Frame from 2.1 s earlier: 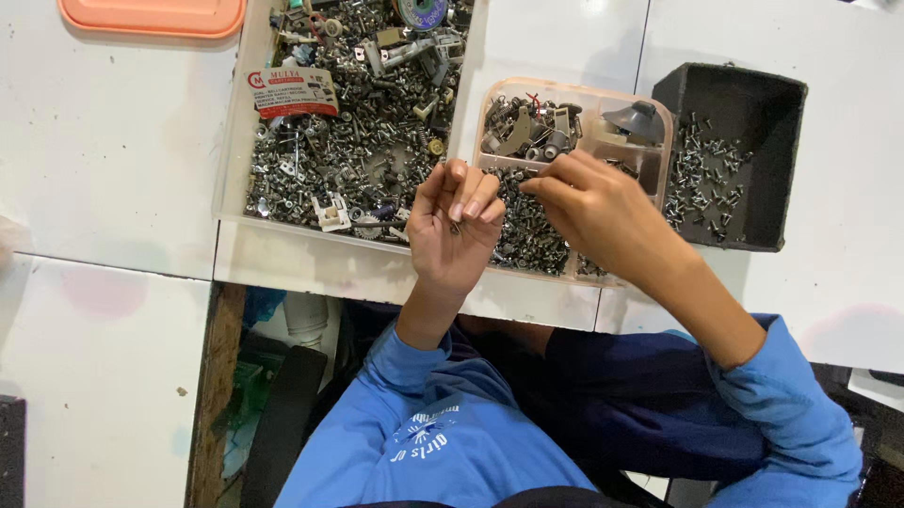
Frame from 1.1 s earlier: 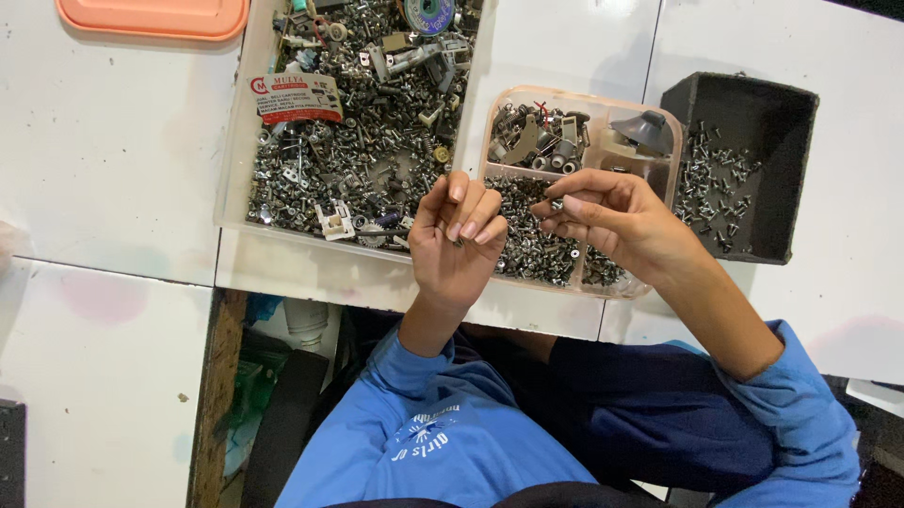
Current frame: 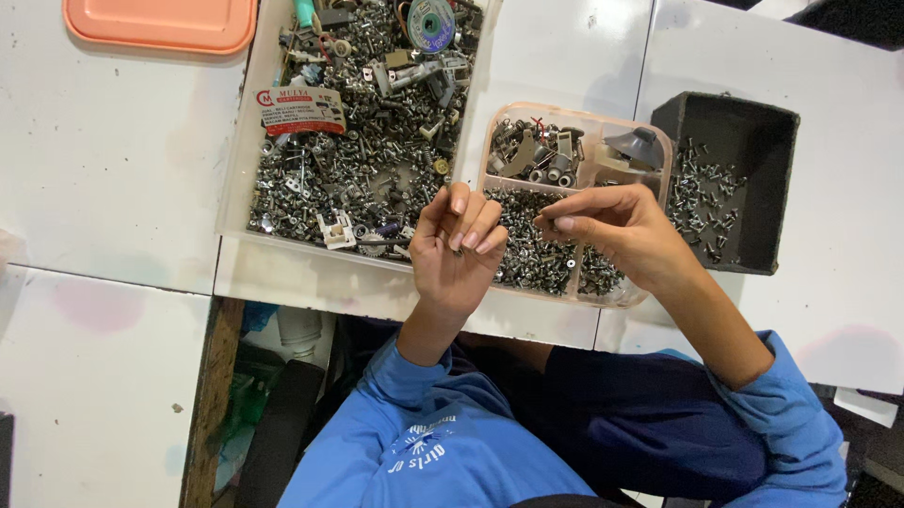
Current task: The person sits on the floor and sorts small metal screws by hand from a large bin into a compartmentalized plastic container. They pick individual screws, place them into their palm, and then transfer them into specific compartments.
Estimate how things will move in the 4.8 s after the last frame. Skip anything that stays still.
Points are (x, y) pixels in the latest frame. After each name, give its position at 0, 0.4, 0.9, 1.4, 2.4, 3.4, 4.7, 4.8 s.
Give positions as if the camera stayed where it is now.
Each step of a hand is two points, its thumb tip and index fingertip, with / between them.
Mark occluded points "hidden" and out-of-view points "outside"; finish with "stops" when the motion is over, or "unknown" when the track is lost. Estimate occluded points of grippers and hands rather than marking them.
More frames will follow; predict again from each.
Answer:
small metal screw: hidden hidden hidden hidden hidden hidden (561, 211) (547, 228)
left hand: (443, 193)/(450, 213) (442, 193)/(449, 213) (438, 194)/(443, 215) (441, 193)/(446, 214) (441, 193)/(447, 216) (440, 193)/(448, 216) (442, 196)/(464, 202) (434, 198)/(473, 170)
right hand: (558, 227)/(550, 211) (544, 243)/(543, 219) (536, 224)/(532, 225) (534, 234)/(526, 234) (529, 230)/(529, 233) (526, 228)/(532, 238) (561, 219)/(565, 212) (544, 241)/(549, 227)

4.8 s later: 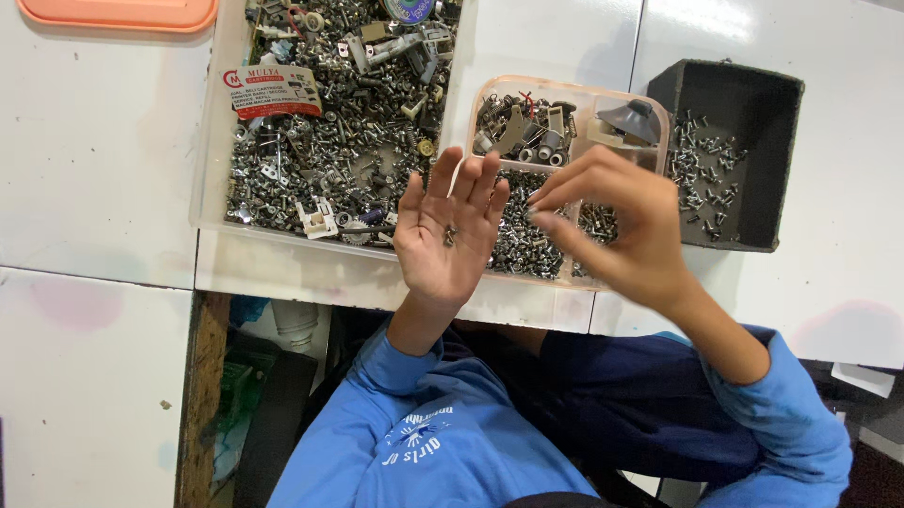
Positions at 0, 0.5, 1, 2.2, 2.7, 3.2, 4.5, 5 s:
small silver screw: hidden hidden hidden hidden (520, 223) (556, 189) hidden hidden
left hand: (414, 181)/(453, 149) (424, 179)/(450, 162) (420, 175)/(436, 191) stops
right hand: (528, 224)/(534, 209) (586, 185)/(589, 171) (556, 262)/(545, 220) (558, 244)/(564, 240) (532, 231)/(529, 222) (564, 186)/(551, 185) (524, 223)/(521, 211) (535, 205)/(530, 209)

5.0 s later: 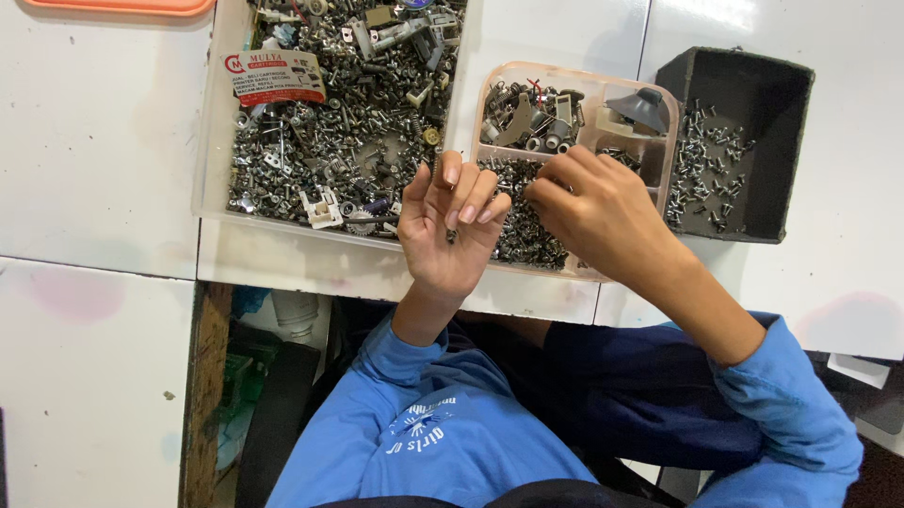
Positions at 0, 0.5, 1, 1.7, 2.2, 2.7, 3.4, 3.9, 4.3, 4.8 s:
right hand: (544, 195)/(539, 200) (572, 205)/(560, 189) (576, 193)/(567, 183) (566, 204)/(566, 189) (568, 192)/(562, 181) (559, 205)/(574, 205) (557, 204)/(551, 205) (567, 218)/(575, 205) (565, 222)/(573, 222) (546, 212)/(549, 214)

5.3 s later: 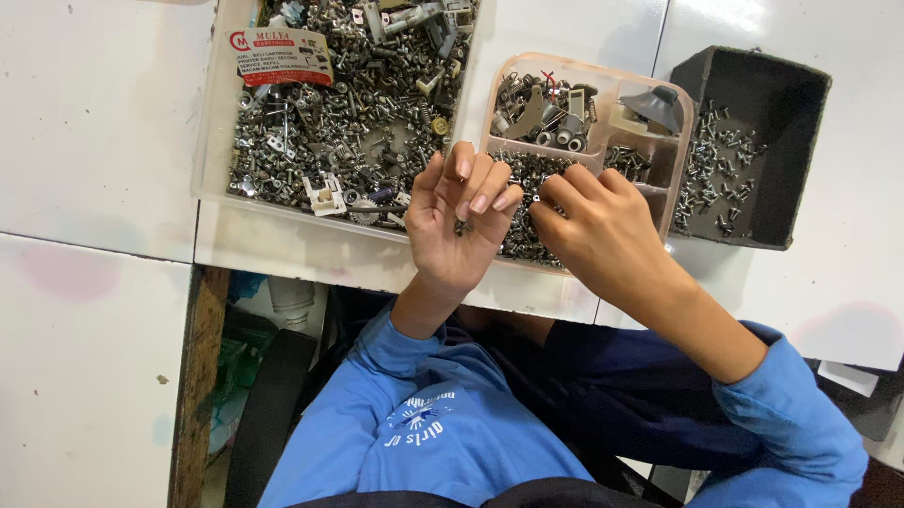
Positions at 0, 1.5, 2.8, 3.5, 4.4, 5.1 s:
right hand: (544, 210)/(553, 223) (562, 237)/(564, 240) (553, 238)/(552, 230) (564, 220)/(562, 206) (543, 219)/(558, 221) (580, 192)/(569, 195)

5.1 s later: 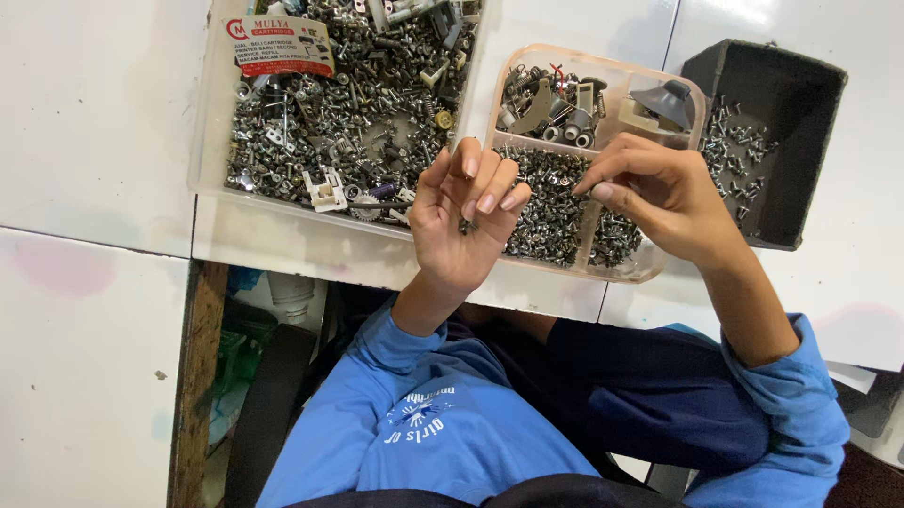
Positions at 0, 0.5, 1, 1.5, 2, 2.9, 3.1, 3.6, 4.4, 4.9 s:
small metal screw: hidden hidden hidden hidden hidden (550, 217) (583, 212) hidden hidden hidden
left hand: (442, 150)/(461, 178) (449, 151)/(476, 163) (453, 153)/(469, 174) (448, 150)/(461, 179) (450, 149)/(460, 179) (448, 150)/(461, 180) (446, 151)/(459, 180) (454, 149)/(465, 182) (462, 154)/(494, 139) (461, 159)/(487, 161)
right hand: (588, 190)/(576, 192) (583, 184)/(577, 176) (551, 235)/(554, 216) (556, 219)/(555, 212) (574, 195)/(576, 199) (557, 212)/(556, 213) (579, 213)/(582, 209) (652, 218)/(641, 194) (569, 206)/(582, 203) (572, 230)/(586, 216)

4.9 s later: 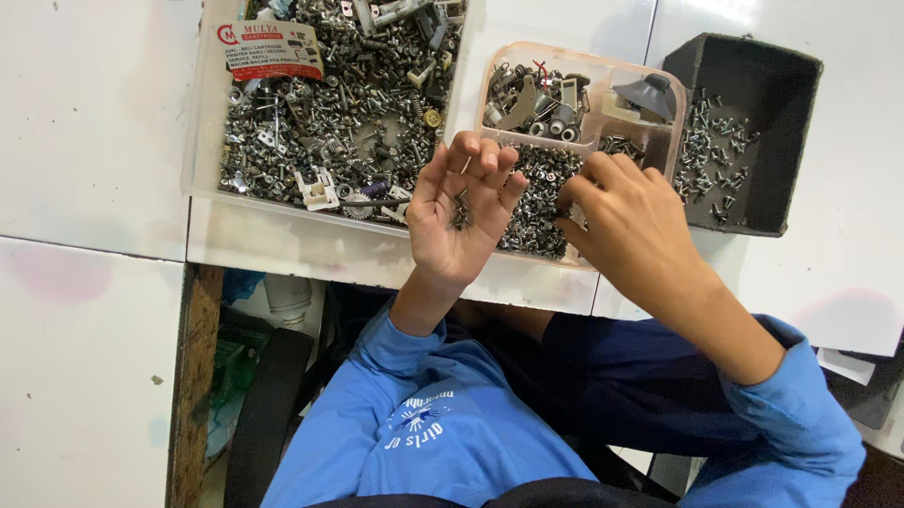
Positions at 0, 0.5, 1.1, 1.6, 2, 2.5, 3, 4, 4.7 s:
small bunch of metal screws: (460, 213) (459, 214) (458, 214) (460, 218) (459, 218) (457, 219) (459, 220) (461, 222) (503, 220)
wide-headed silver screw: hidden hidden hidden hidden (555, 203) (596, 171) (614, 166) (593, 172) (620, 181)
left hand: (448, 152)/(473, 152) (441, 149)/(468, 157) (442, 146)/(465, 165) (439, 146)/(460, 166) (437, 146)/(458, 165) (437, 148)/(458, 167) (440, 147)/(461, 169) (441, 146)/(460, 170) (492, 152)/(537, 128)
right hand: (561, 221)/(574, 206) (563, 199)/(567, 197) (595, 218)/(599, 199) (555, 214)/(560, 199) (563, 205)/(569, 199) (595, 171)/(587, 170) (619, 164)/(614, 163) (602, 177)/(594, 158) (628, 182)/(627, 167)

